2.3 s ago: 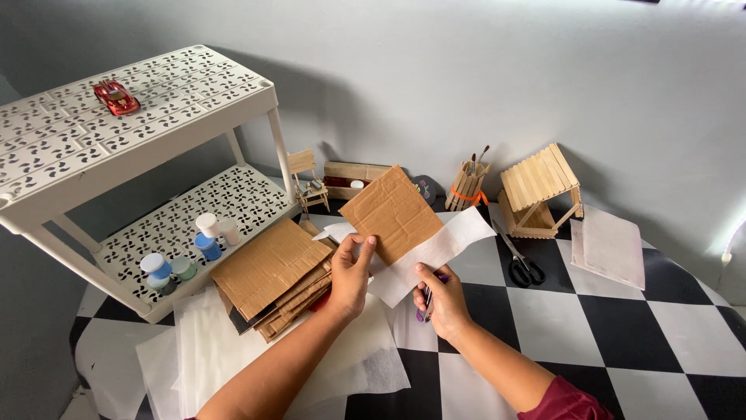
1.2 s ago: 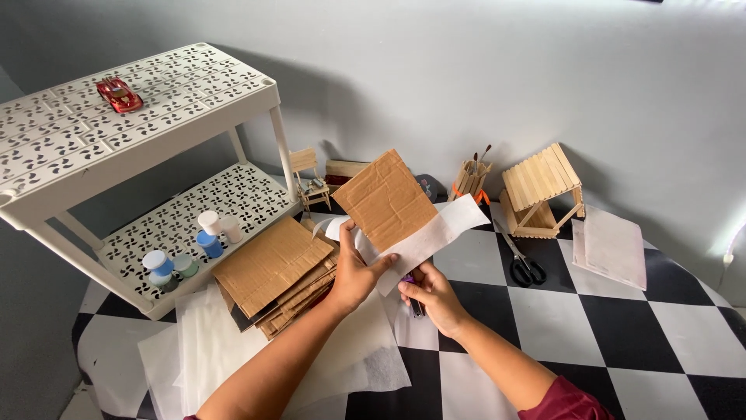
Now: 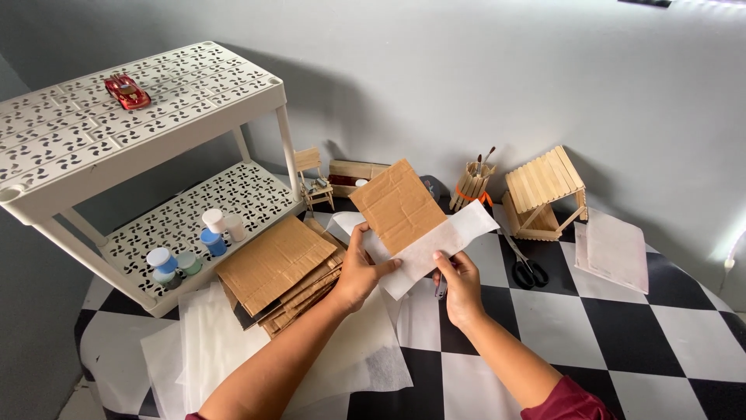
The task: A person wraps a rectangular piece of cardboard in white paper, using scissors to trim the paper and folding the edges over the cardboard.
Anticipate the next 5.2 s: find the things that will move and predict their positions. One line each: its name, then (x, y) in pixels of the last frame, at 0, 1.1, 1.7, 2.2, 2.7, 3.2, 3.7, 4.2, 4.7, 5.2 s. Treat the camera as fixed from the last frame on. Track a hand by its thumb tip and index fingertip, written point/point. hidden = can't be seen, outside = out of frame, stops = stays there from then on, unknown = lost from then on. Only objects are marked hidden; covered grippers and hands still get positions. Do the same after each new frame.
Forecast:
cardboard piece wrapped in white paper: (404, 218) (411, 215) (410, 216) (391, 205) (396, 212) (412, 231) (408, 251) (420, 256) (424, 264) (403, 214)
purple stapler: (439, 283) (427, 296) (425, 295) (443, 258) hidden hidden hidden hidden hidden hidden
left hand: (401, 262)/(381, 222) (395, 258)/(376, 218) (395, 262)/(378, 224) (391, 249)/(363, 209) (396, 252)/(369, 213) (313, 211)/(319, 193) (359, 229)/(363, 222) (382, 249)/(359, 219) (399, 264)/(395, 254) (382, 233)/(373, 226)
right hand: (435, 253)/(437, 258) (412, 270)/(413, 276) (412, 276)/(412, 286) (429, 259)/(439, 249) (437, 251)/(431, 253) (455, 248)/(461, 241) (456, 260)/(458, 250) (452, 258)/(452, 246) (453, 259)/(451, 248) (445, 264)/(434, 250)

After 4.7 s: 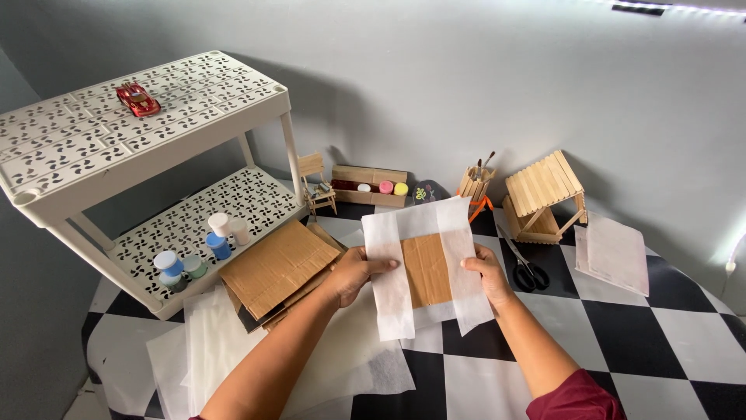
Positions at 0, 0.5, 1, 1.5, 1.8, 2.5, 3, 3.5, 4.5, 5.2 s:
cardboard piece wrapped in white paper: (427, 268) (406, 218) (413, 216) (419, 213) (397, 196) (418, 217) (413, 222) (386, 203) (409, 216) (407, 214)
purple stapler: hidden hidden (457, 274) (457, 274) (457, 274) hidden hidden (449, 268) (419, 284) (420, 283)
left hand: (402, 268)/(398, 258) (384, 236)/(376, 230) (396, 243)/(382, 237) (409, 253)/(396, 249) (399, 241)/(384, 241) (418, 263)/(405, 256) (415, 259)/(399, 249) (391, 241)/(369, 230) (408, 255)/(390, 238) (406, 254)/(389, 241)
right hand: (456, 263)/(454, 252) (448, 269)/(437, 254) (428, 263)/(428, 266) (451, 246)/(454, 252) (445, 253)/(447, 241) (438, 259)/(437, 264) (436, 260)/(434, 268) (441, 277)/(452, 268) (410, 278)/(411, 286) (411, 278)/(413, 287)

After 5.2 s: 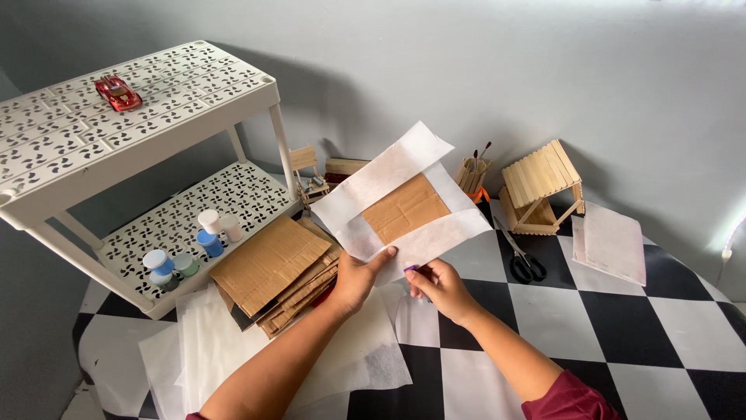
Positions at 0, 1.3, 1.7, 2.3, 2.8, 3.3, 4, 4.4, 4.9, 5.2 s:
cardboard piece wrapped in white paper: (403, 208) (391, 202) (399, 210) (400, 210) (387, 202) (386, 204) (418, 267) (428, 283) stops
purple stapler: (416, 278) (441, 267) (446, 271) (445, 270) (458, 251) (485, 253) stops
left hand: (402, 248)/(385, 236) (381, 241)/(376, 242) (386, 245)/(380, 245) (386, 247)/(380, 246) (379, 241)/(374, 240) (388, 245)/(371, 232) (376, 243)/(378, 229) (386, 258)/(384, 236) (385, 261)/(393, 249) (384, 260)/(388, 260)
right hand: (408, 272)/(410, 281) (431, 251)/(428, 254) (435, 251)/(434, 260) (435, 247)/(434, 262) (447, 255)/(457, 239) (443, 243)/(435, 235) (460, 250)/(462, 241) (462, 253)/(463, 245) stops

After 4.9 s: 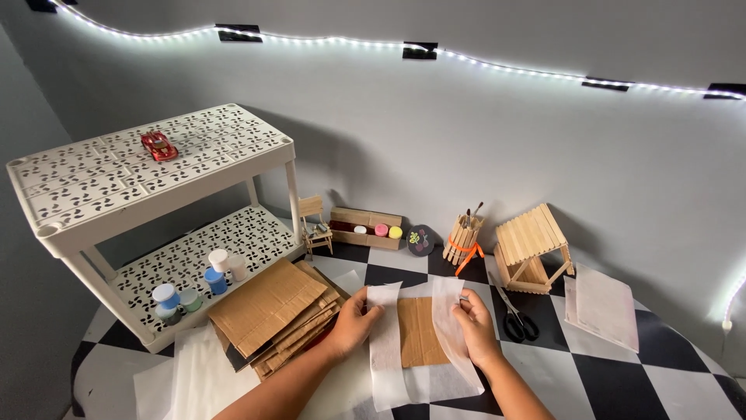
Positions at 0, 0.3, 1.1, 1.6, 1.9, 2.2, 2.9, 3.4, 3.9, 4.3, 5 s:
cardboard piece wrapped in white paper: (421, 334) (421, 334) (416, 347) (420, 351) (420, 349) (426, 346) (432, 351) (436, 371) (435, 378) (437, 388) (439, 381)
left hand: (380, 306)/(389, 295) (379, 305)/(383, 306) (384, 303)/(389, 308) (381, 308)/(391, 310) (382, 307)/(392, 310) (383, 303)/(395, 312) (390, 323)/(401, 304) (393, 332)/(405, 316) (394, 331)/(409, 316) (404, 332)/(411, 318) (403, 327)/(409, 320)
right hand: (453, 306)/(452, 296) (453, 307)/(452, 295) (456, 314)/(451, 303) (459, 318)/(452, 319) (458, 319)/(450, 319) (464, 314)/(457, 314) (461, 309)/(456, 290) (423, 341)/(413, 330) (418, 338)/(407, 323) (416, 334)/(418, 328) (426, 336)/(419, 337)

